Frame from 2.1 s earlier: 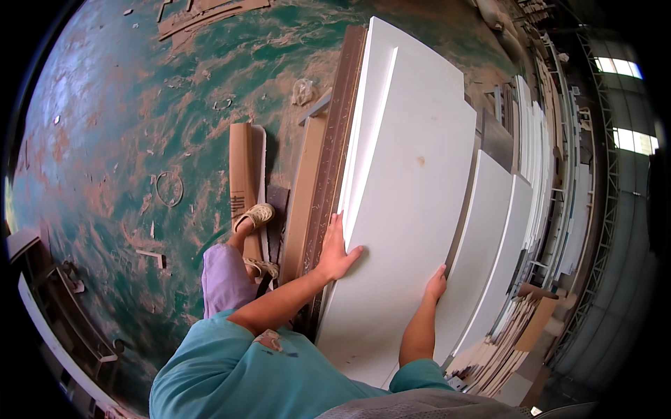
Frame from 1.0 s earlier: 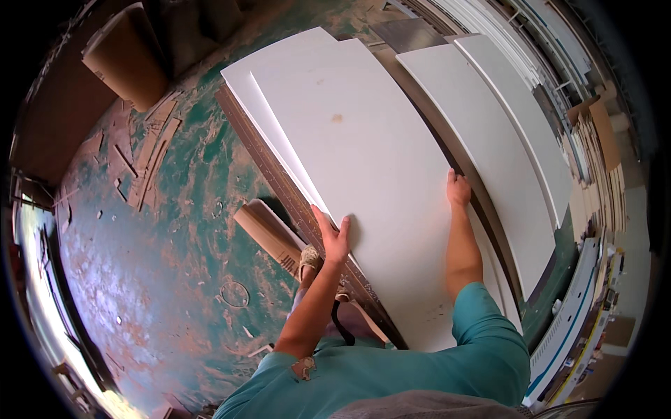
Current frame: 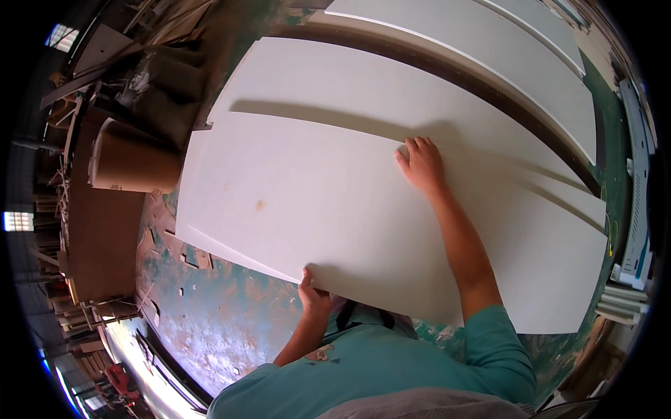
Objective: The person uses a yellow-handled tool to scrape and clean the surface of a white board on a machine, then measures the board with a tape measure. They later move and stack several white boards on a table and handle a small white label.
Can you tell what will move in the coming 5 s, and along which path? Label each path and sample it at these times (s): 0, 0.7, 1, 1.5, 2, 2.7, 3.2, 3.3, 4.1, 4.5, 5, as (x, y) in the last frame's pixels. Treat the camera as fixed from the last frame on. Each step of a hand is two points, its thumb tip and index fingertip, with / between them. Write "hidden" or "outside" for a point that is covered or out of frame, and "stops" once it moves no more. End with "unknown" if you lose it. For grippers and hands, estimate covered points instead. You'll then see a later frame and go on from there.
white board with a brown stain: (362, 215) (429, 239) (435, 214) (451, 215) (458, 224) (429, 199) (444, 201) (449, 217) stops
long plain white board: (215, 246) (503, 171) (507, 167) (543, 185) (545, 199) (558, 216) (559, 236) (568, 244) stops
small white label: hidden hidden hidden hidden (606, 284) (606, 284) (593, 255) (594, 259) hidden hidden (616, 348)
left hand: (304, 268)/(311, 263) (273, 244)/(288, 241) (272, 188)/(288, 189) (374, 231)/(385, 230) (313, 179)/(326, 175) (356, 212)/(365, 204) (337, 231)/(335, 230) (344, 243)/(335, 240) (604, 318)/(604, 315) (601, 323)/(602, 320) (604, 323)/(603, 321)
right hand: (400, 153)/(409, 141) (511, 178)/(522, 172) (509, 170)/(521, 164) (549, 325)/(556, 334) (524, 332)/(515, 332) (539, 295)/(529, 298) (588, 253)/(585, 257) (591, 248)/(588, 252) (608, 325)/(607, 320) (608, 322)/(608, 318) (616, 320)/(618, 312)

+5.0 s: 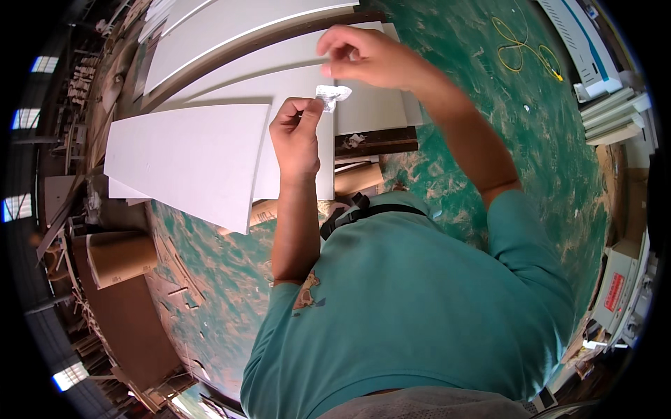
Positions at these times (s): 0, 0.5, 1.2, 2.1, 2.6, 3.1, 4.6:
small white label: (332, 96) (299, 110) (294, 136) (256, 151) (258, 156) (264, 143) (293, 138)
left hand: (319, 103)/(321, 103) (295, 116)/(297, 116) (289, 135)/(293, 136) (265, 150)/(267, 159) (260, 155)/(264, 158) (271, 149)/(275, 150) (292, 133)/(299, 137)
right hand: (330, 74)/(332, 66) (313, 104)/(324, 102) (316, 124)/(321, 128) (279, 137)/(289, 139) (291, 131)/(301, 137) (298, 115)/(313, 123) (317, 116)/(330, 125)

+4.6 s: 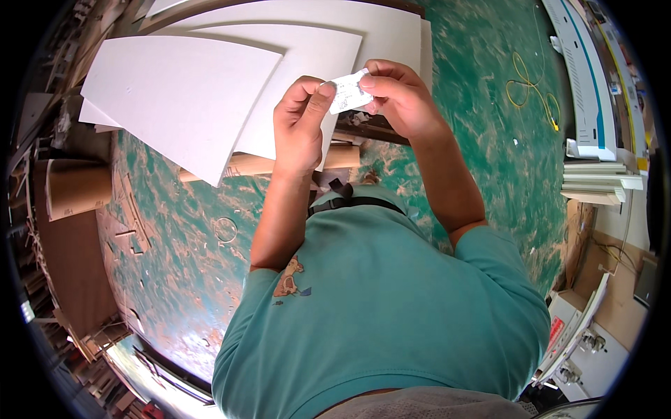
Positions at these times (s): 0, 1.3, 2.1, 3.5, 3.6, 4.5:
small white label: (350, 91) (390, 73) hidden (389, 73) (389, 73) (389, 81)
left hand: (327, 87)/(332, 94) (250, 204)/(251, 205) (258, 176)/(257, 176) (325, 175)/(323, 173) (330, 173)/(327, 172) (398, 103)/(389, 82)
right hand: (363, 79)/(371, 94) (389, 70)/(394, 70) (381, 95)/(384, 76) (370, 121)/(371, 93) (371, 122)/(371, 95) (387, 75)/(392, 54)

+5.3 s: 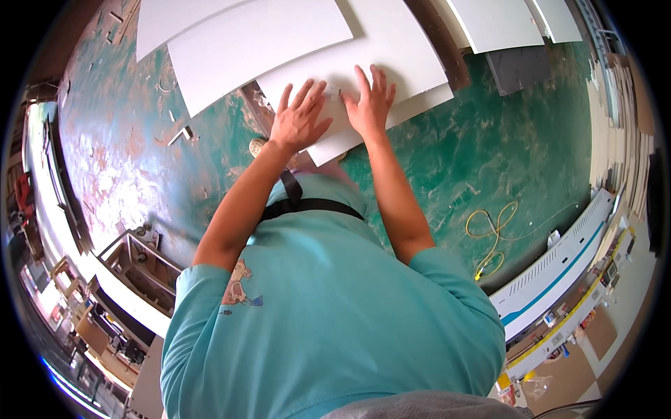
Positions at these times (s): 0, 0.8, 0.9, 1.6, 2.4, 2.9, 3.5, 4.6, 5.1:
small white label: (330, 94) (331, 97) (331, 96) (330, 93) (354, 82) hidden hidden hidden hidden
left hand: (327, 120)/(326, 95) (318, 120)/(324, 98) (320, 119)/(328, 96) (324, 121)/(326, 95) (258, 163)/(270, 149) (278, 189)/(286, 184) (343, 323)/(347, 320) (334, 375)/(336, 373) (319, 408)/(321, 407)
right hand: (343, 95)/(351, 73) (350, 104)/(344, 88) (350, 103)/(343, 88) (339, 111)/(335, 93) (309, 293)/(313, 294) (270, 289)/(274, 287) (225, 316)/(224, 315) (267, 391)/(267, 391) (266, 382)/(266, 380)

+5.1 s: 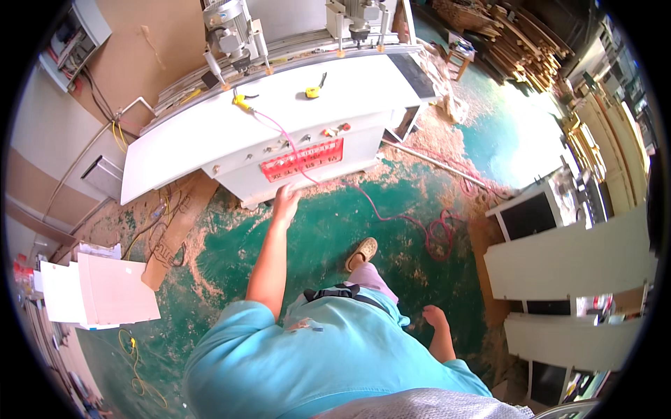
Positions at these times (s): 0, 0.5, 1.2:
left hand: (298, 191)/(293, 182) (307, 94)/(294, 97) (338, 99)/(335, 98)
right hand: (422, 310)/(423, 305) (377, 155)/(375, 149) (337, 109)/(345, 113)

